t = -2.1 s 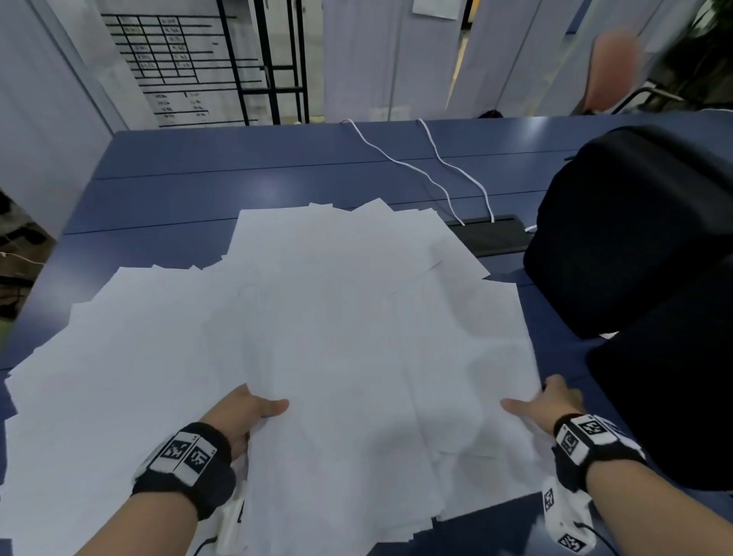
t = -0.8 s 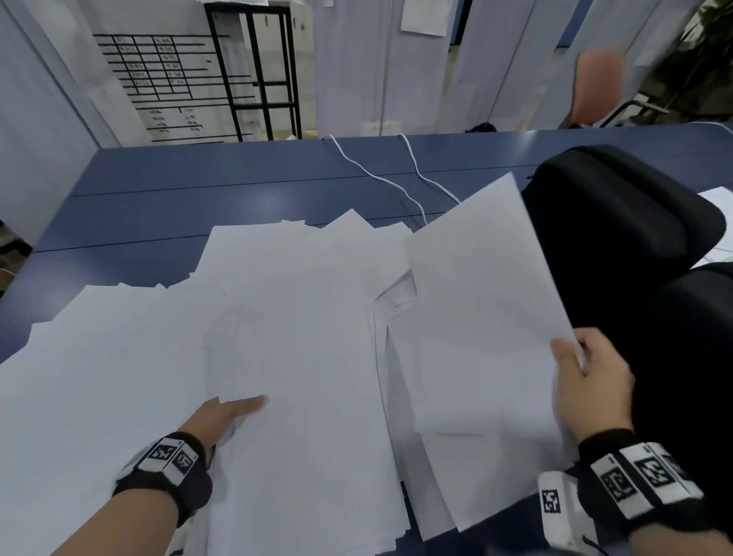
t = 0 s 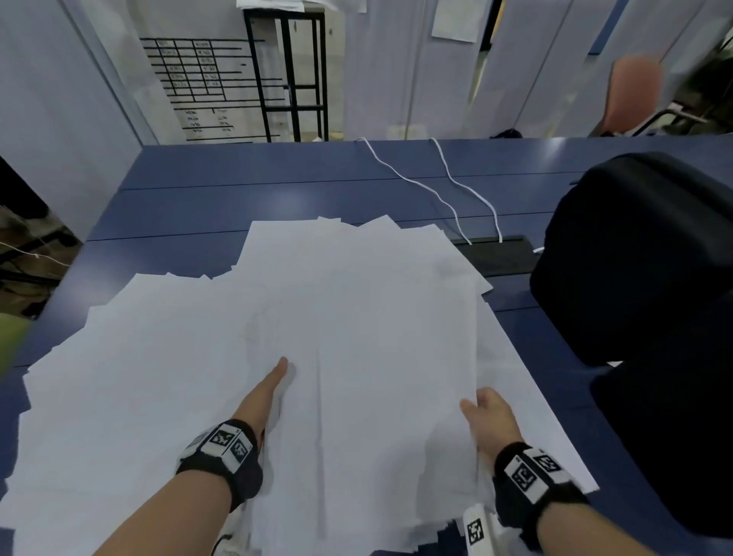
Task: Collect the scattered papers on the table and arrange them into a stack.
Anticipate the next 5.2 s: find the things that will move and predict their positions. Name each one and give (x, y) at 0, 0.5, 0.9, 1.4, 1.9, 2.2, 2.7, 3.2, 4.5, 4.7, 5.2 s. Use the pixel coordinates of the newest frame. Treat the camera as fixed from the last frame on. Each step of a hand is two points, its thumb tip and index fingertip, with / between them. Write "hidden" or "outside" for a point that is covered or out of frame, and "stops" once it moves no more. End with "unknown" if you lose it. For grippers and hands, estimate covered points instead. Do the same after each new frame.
stack of white papers: (338, 430) (351, 424) (329, 415) (265, 403) (261, 401) (261, 407) (233, 428) (224, 431) (238, 438) (264, 438) (344, 436)
white paper sheets: hidden hidden hidden (417, 277) (387, 276) (408, 285) (399, 320) (344, 314) (426, 365) (395, 389) hidden
left hand: (291, 358)/(291, 368) (315, 389)/(303, 388) (287, 406)/(287, 391) (214, 411)/(211, 403) (214, 410)/(215, 401) (217, 407)/(212, 402) (184, 431)/(186, 416) (178, 434)/(175, 425) (184, 439)/(177, 424) (215, 445)/(216, 431) (283, 407)/(252, 415)
right hand: (463, 403)/(465, 407) (441, 416)/(448, 405) (399, 400)/(403, 394) (396, 316)/(399, 315) (391, 290)/(397, 298) (427, 295)/(430, 297) (434, 333)/(422, 336) (356, 326)/(356, 331) (479, 393)/(468, 396) (443, 399)/(426, 394) (413, 425)/(416, 412)

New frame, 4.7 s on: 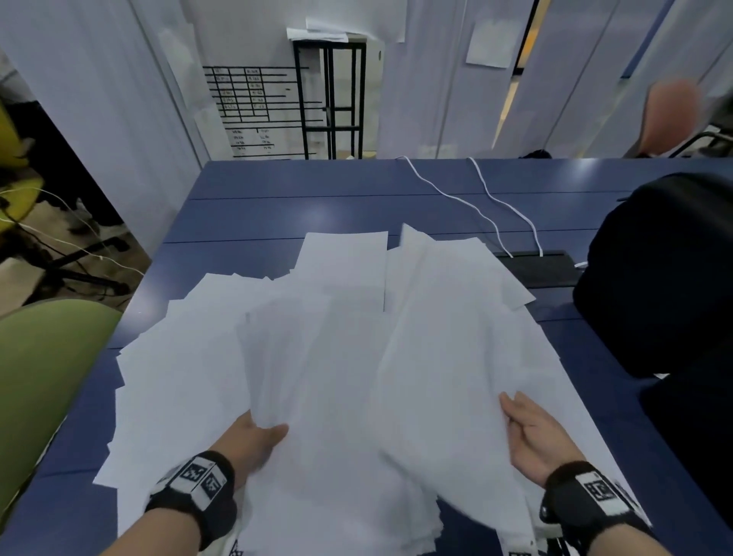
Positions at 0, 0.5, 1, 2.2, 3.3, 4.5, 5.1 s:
stack of white papers: (326, 424) (400, 427) (396, 416) (354, 403) (389, 416) (382, 392) (432, 359)
white paper sheet: hidden (523, 394) (519, 394) (448, 365) (574, 254) hidden hidden
left hand: (285, 426)/(284, 415) (348, 395)/(313, 404) (343, 420)/(339, 395) (312, 408)/(303, 387) (357, 359)/(321, 378) (354, 404)/(331, 382) (364, 359)/(358, 349)
right hand: (498, 396)/(481, 391) (466, 421)/(466, 410) (509, 395)/(506, 384) (446, 365)/(457, 357) (627, 276)/(605, 272) (437, 385)/(446, 387) (473, 365)/(464, 355)

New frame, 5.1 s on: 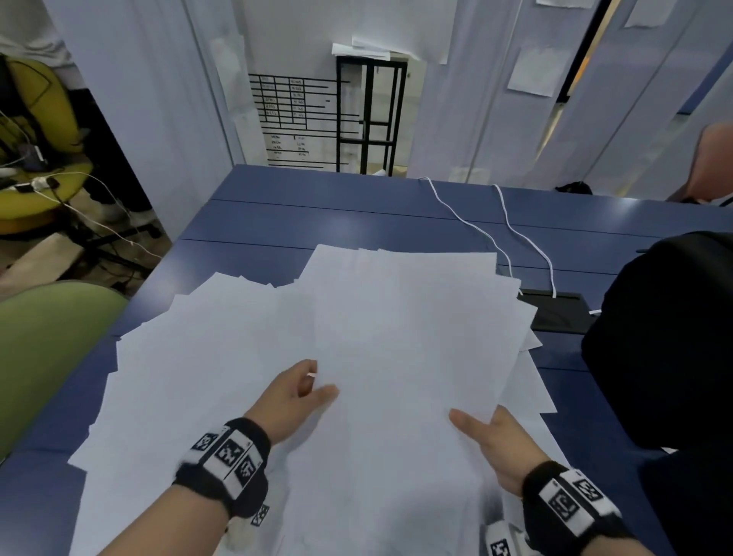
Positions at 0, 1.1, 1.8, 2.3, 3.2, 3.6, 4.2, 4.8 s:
stack of white papers: (407, 395) (506, 445) (547, 377) (486, 401) (425, 431) (439, 437) (432, 438) (435, 433)
loose white paper sheets: hidden (319, 391) (327, 387) (307, 347) hidden hidden hidden hidden
white paper sheet: hidden hidden hidden hidden hidden hidden (286, 423) (311, 389)
left hand: (335, 385)/(333, 373) (332, 488)/(325, 410) (297, 409)/(240, 393) (269, 395)/(258, 386) (374, 436)/(352, 397) (386, 442)/(363, 394) (226, 428)/(184, 437) (252, 394)/(259, 387)
right hand: (448, 409)/(443, 396) (531, 487)/(529, 474) (561, 416)/(558, 406) (510, 443)/(510, 426) (499, 410)/(491, 442) (479, 452)/(473, 446) stops

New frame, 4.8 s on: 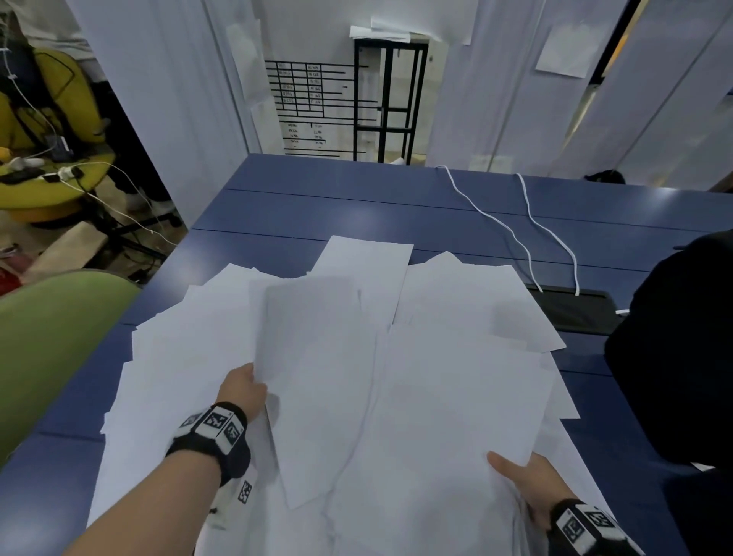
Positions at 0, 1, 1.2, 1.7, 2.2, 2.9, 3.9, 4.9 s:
stack of white papers: (441, 436) (442, 458) stops
white paper sheet: hidden (311, 394) (316, 392) (319, 380) (323, 388) hidden hidden hidden
white paper sheet: hidden hidden hidden hidden hidden (325, 387) (319, 364) hidden
left hand: (255, 388)/(263, 381) (285, 379)/(261, 368) (284, 381)/(262, 368) (271, 384)/(274, 390) (290, 394)/(266, 361) (296, 402)/(280, 363) (299, 371)/(302, 369) (265, 385)/(262, 363)

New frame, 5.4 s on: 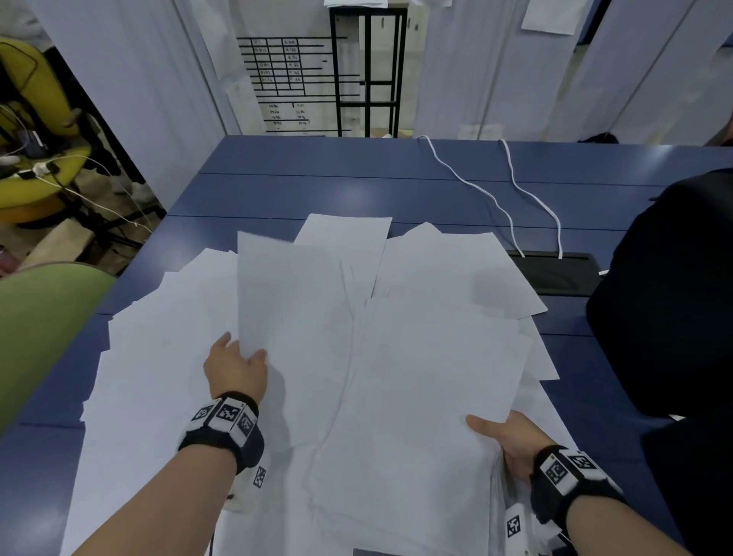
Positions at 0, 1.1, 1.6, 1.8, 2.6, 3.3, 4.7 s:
stack of white papers: (421, 424) (430, 420) (409, 398) (370, 389) (333, 395) (334, 398) (323, 397)
few white paper sheets: (474, 273) (474, 273) (474, 273) (474, 273) (469, 276) (492, 240) (459, 403)
left hand: (258, 349)/(244, 344) (380, 393)/(352, 378) (355, 395)/(353, 388) (314, 379)/(309, 366) (285, 386)/(280, 375) (284, 386)/(275, 380) (289, 382)/(272, 376)
right hand: (463, 421)/(460, 416) (465, 423)/(465, 403) (455, 415)/(451, 391) (422, 378)/(421, 363) (490, 297)/(499, 305) (606, 203)/(585, 189) (513, 385)/(527, 390)

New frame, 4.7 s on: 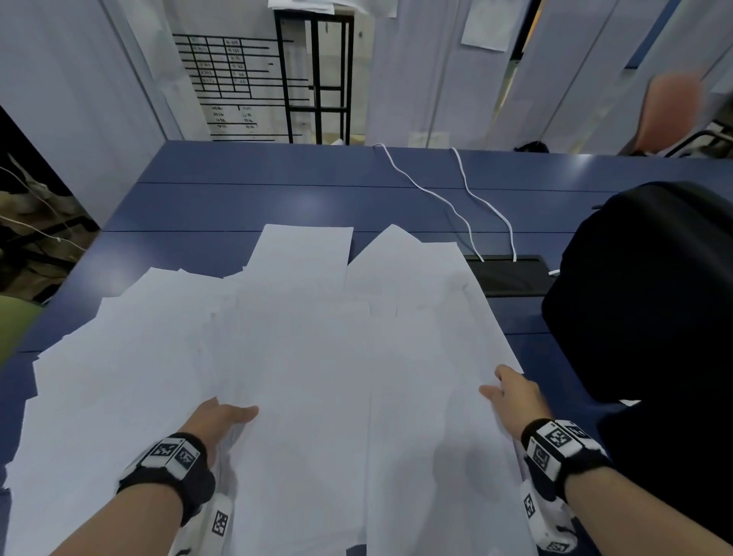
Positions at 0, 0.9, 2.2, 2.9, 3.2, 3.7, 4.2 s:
stack of white papers: (298, 418) (297, 419) (306, 422) (303, 421) (309, 416) (302, 414) (314, 413)
few white paper sheets: (441, 413) (442, 427) (470, 393) (359, 399) hidden hidden hidden
left hand: (261, 408)/(240, 402) (260, 410)/(242, 404) (260, 407)/(227, 399) (254, 373)/(251, 385) (247, 359)/(246, 376) (260, 418)/(255, 399) (260, 420)/(268, 406)
right hand: (487, 387)/(500, 391) (479, 430)/(500, 406) (515, 360)/(514, 347) (411, 368)/(411, 364) (369, 385)/(383, 375) (403, 351)/(431, 340) (401, 359)/(409, 361)

